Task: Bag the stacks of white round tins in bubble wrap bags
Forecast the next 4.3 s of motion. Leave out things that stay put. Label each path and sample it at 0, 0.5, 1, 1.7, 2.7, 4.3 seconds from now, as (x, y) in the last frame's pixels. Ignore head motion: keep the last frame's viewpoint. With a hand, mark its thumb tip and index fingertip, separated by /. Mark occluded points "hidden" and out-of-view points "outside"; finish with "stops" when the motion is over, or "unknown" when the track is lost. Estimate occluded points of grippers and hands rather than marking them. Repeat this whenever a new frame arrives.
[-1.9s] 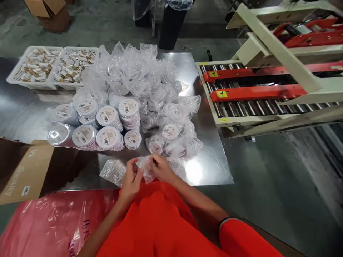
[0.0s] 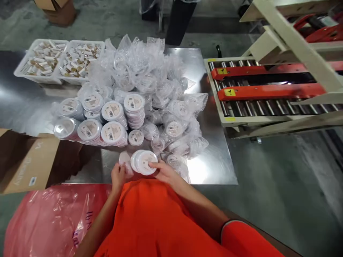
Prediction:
stack of white round tins: (144, 162) (148, 156) (136, 174) (149, 166) (140, 169) (145, 166)
bubble wrap bag: hidden (132, 173) (131, 170) (131, 166) (126, 166) (141, 164)
right hand: (149, 164)/(147, 157) (153, 156)/(150, 154) (145, 177)/(140, 168) (150, 173)/(149, 160) (141, 177)/(142, 159) (145, 178)/(147, 157)

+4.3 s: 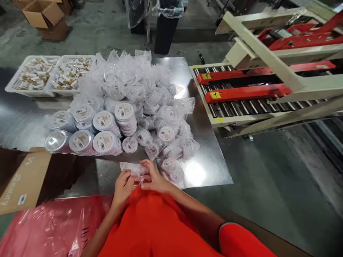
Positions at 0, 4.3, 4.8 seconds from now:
stack of white round tins: hidden (148, 165) (156, 166)
bunch of bubble wrap bags: hidden (82, 213) (102, 175)
left hand: (134, 176)/(135, 183) (92, 215)/(96, 220) (102, 174)/(103, 178)
right hand: (139, 185)/(140, 164) (147, 166)/(148, 162) (155, 166)/(156, 163)

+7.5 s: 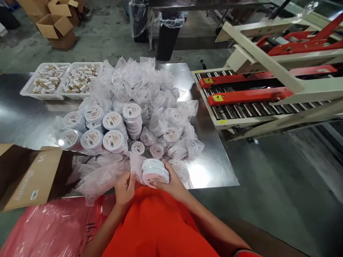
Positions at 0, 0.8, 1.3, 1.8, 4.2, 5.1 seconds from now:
stack of white round tins: (155, 173) (150, 173) (148, 183) (150, 177) hidden hidden
stack of white round tins: (137, 148) (137, 148) (137, 148) (137, 148) (144, 154) (155, 175)
bubble wrap bag: (136, 166) (134, 171) (134, 177) (150, 173) hidden hidden
left hand: (134, 173)/(134, 183) (147, 178)/(146, 187) (140, 171)/(138, 182) (141, 173)/(139, 181) unknown
right hand: (153, 182)/(155, 164) (152, 183)/(152, 165) (153, 174)/(155, 180) (160, 166)/(161, 170) (140, 151)/(142, 152) (162, 178)/(156, 170)

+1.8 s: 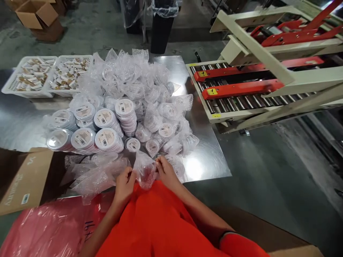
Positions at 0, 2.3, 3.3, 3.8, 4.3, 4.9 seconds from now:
stack of white round tins: (132, 145) (139, 150) (150, 172) (146, 170) (155, 169) (150, 173)
bubble wrap bag: hidden hidden (120, 175) (128, 186) (131, 179) (126, 174)
right hand: (155, 162)/(156, 166) (135, 148)/(137, 148) (156, 175)/(150, 167) (150, 172)/(146, 166) (159, 170)/(152, 171) (150, 181)/(152, 164)

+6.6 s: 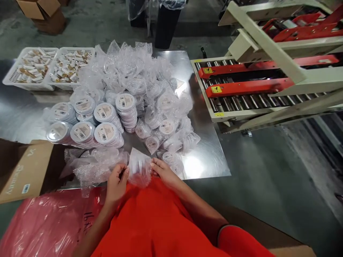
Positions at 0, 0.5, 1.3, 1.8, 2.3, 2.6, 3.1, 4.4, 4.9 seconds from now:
stack of white round tins: (140, 170) (138, 169) (161, 94) stops
stack of white round tins: (105, 133) (105, 133) (105, 133) (105, 133) (105, 133) (105, 133) (105, 134) (130, 165) (140, 163)
bubble wrap bag: (139, 167) (136, 166) (162, 92) stops
bubble wrap bag: hidden hidden hidden hidden (122, 165) (117, 165) (84, 165) (74, 171) (115, 164)
left hand: (129, 169)/(127, 171) (140, 166)/(138, 169) (107, 181)/(106, 182) (107, 175)/(108, 178) (106, 172)/(105, 171) (106, 173)/(103, 181) (91, 165)/(97, 169) (93, 178)/(93, 187) (114, 168)/(113, 181)
right hand: (148, 163)/(152, 166) (139, 177)/(138, 160) (166, 100)/(166, 94) (133, 139)/(135, 134) (132, 154)/(132, 157) (134, 152)/(137, 153) (107, 130)/(110, 126) (139, 168)/(132, 159) (142, 166)/(140, 158)

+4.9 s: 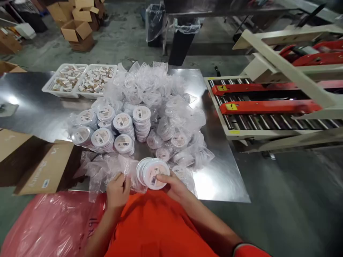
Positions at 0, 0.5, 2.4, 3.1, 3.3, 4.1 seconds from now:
stack of white round tins: (153, 173) (148, 172) hidden (147, 179) (146, 179) (168, 147)
bubble wrap bag: (128, 172) (125, 168) (135, 181) (146, 175) (145, 177) (167, 146)
left hand: (127, 175)/(124, 188) (139, 177)/(138, 185) (134, 178)/(133, 188) (139, 186)/(137, 193) (138, 186)/(135, 194) (144, 175)/(146, 178)
right hand: (155, 178)/(152, 168) (147, 183)/(149, 164) unknown

